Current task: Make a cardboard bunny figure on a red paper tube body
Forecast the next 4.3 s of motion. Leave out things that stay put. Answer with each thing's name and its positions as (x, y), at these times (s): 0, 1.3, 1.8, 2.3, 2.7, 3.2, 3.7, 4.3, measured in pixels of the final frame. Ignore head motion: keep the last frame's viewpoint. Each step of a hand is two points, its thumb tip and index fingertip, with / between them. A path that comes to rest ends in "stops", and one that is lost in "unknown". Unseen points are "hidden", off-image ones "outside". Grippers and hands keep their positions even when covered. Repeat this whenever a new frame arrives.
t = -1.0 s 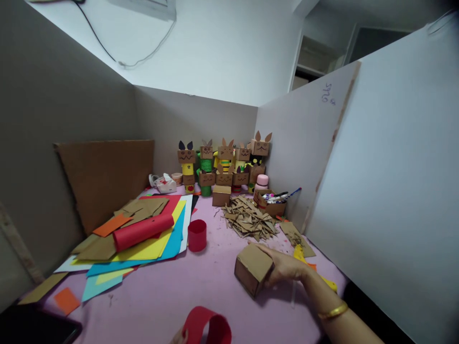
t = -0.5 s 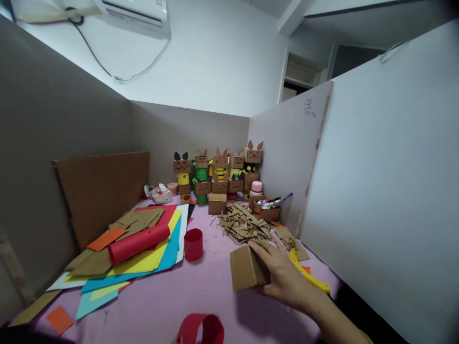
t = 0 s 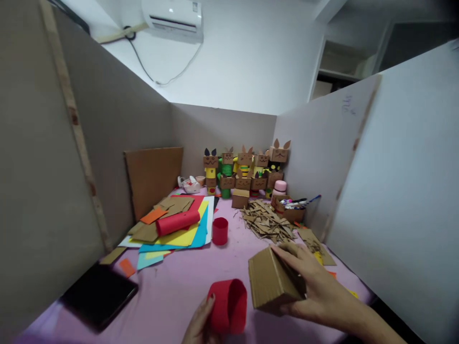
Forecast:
brown cardboard box: (274, 280) (259, 304) (260, 303) (258, 304) (259, 306) (296, 303) (322, 320) (322, 315)
red paper tube: hidden (219, 312) (220, 314) (219, 315) (219, 315) (239, 317) (266, 319) (272, 302)
right hand: (283, 313)/(268, 248) (275, 336)/(257, 265) (276, 331)/(258, 266) (273, 329)/(257, 264) (275, 329)/(258, 265) (319, 329)/(304, 299) (319, 338)/(329, 292) (302, 337)/(326, 286)

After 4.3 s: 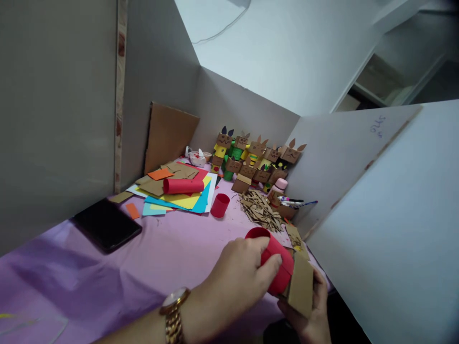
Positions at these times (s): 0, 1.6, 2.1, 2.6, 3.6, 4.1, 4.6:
brown cardboard box: (300, 283) (298, 284) (298, 289) (301, 291) (293, 289) (289, 290) (303, 284)
red paper tube: (273, 259) hidden hidden (274, 263) hidden hidden (282, 263)
right hand: (281, 293)/(308, 266) (309, 294)/(301, 282) (316, 281)/(305, 269) (306, 307)/(318, 279) (297, 303)/(305, 276) (293, 310)/(303, 277) (284, 294)/(300, 267)

